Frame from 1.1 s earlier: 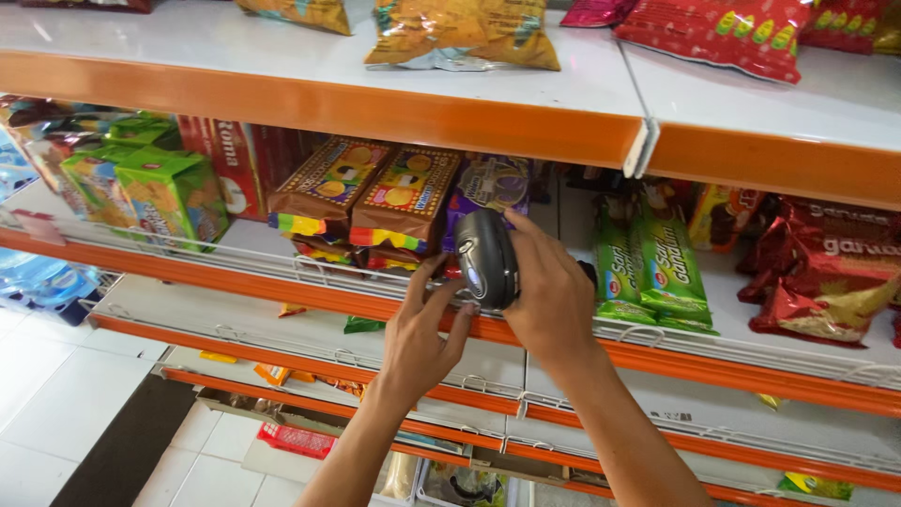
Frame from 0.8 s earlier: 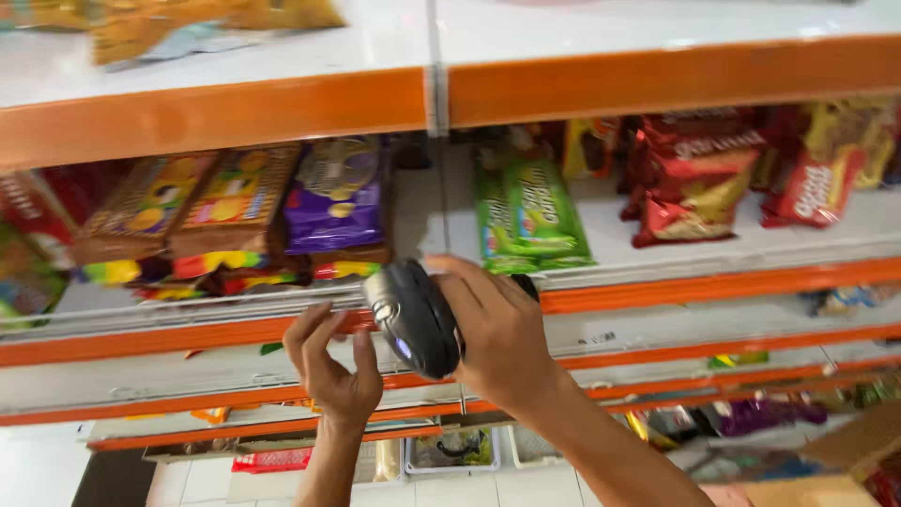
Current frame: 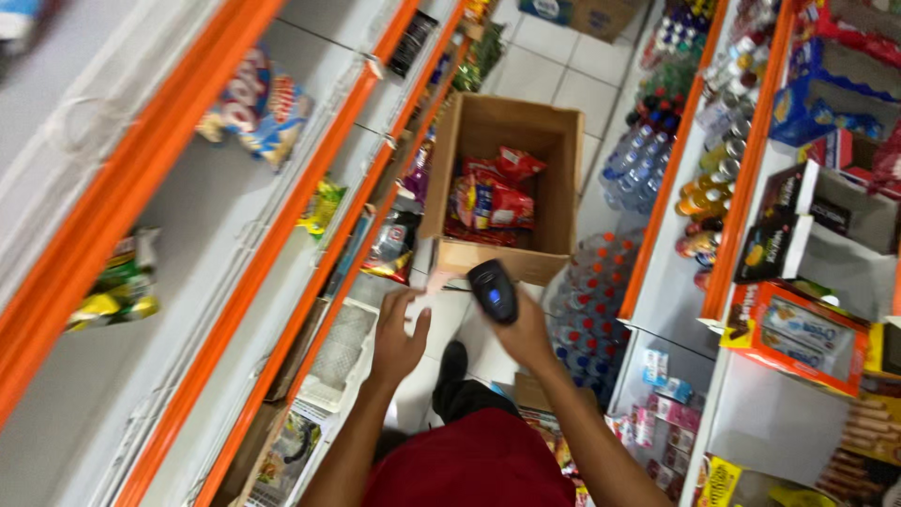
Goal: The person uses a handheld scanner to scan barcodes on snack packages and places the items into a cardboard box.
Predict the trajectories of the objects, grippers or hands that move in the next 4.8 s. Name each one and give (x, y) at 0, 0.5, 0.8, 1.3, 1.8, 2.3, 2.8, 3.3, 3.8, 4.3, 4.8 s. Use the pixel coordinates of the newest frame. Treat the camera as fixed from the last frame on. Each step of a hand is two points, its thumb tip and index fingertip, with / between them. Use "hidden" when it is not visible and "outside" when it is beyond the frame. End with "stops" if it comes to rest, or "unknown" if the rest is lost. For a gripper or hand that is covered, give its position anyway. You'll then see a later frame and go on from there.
black handheld barcode scanner: (493, 292) (575, 199) (568, 173) (571, 64) (553, 75) (552, 50) (548, 41) (547, 37) (542, 46) (498, 139) (485, 159)
open brown cardboard box: (504, 190) (509, 174) (510, 162) (496, 163) (497, 171) (507, 159) (511, 135) (511, 135) (511, 135) (511, 135) (505, 154)
red snack packet: (510, 208) (510, 208) (510, 208) (510, 208) (510, 208) (510, 208) (510, 208) (512, 189) (481, 170) (508, 174) (508, 174)
left hand: (426, 313)/(423, 297) (459, 213)/(434, 196) (447, 195)/(443, 181) (425, 194)/(424, 176) (480, 224)/(442, 216) (483, 221)/(454, 215) (512, 179)/(492, 174) (524, 198)/(496, 197) (493, 169)/(476, 186) (520, 179)/(502, 165) (519, 210)/(488, 195)
right hand: (482, 313)/(491, 295) (556, 231)/(569, 211) (561, 212)/(564, 196) (567, 115)/(562, 87) (561, 108)/(553, 97) (552, 92)/(543, 75) (546, 88)/(538, 85) (545, 80)/(538, 77) (539, 87)/(538, 84) (514, 165)/(495, 155) (514, 180)/(493, 173)

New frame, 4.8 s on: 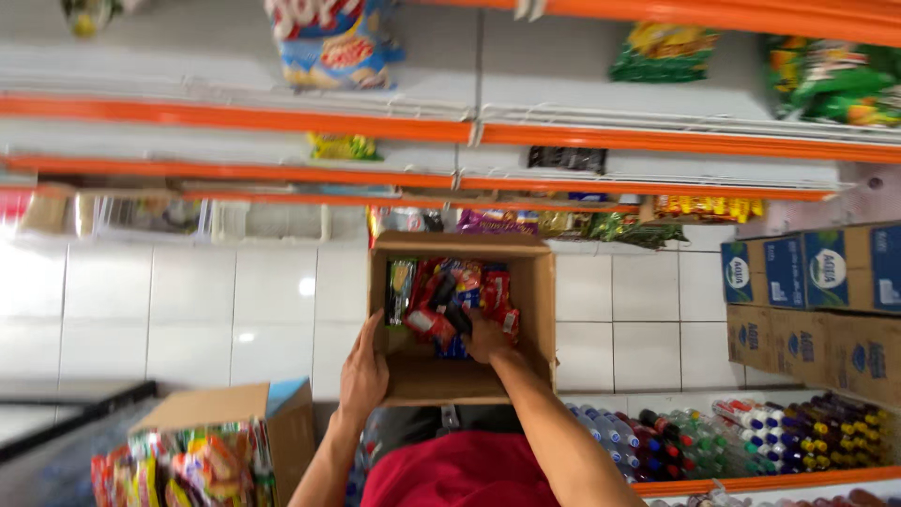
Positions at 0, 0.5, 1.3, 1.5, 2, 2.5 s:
black handheld barcode scanner: (450, 296) (502, 342) stops
open brown cardboard box: (462, 318) (466, 317) (494, 337) (508, 341) (519, 345) (499, 331)
left hand: (375, 358)/(376, 314) (388, 348)/(372, 307) (463, 406)/(404, 437) (477, 413)/(420, 432) (509, 422)/(465, 438) (513, 414)/(470, 429)
right hand: (463, 338)/(469, 310) (528, 320)/(531, 299) (545, 312)/(538, 293) (539, 289)/(530, 269) (540, 298)/(520, 279) (517, 325)/(495, 301)

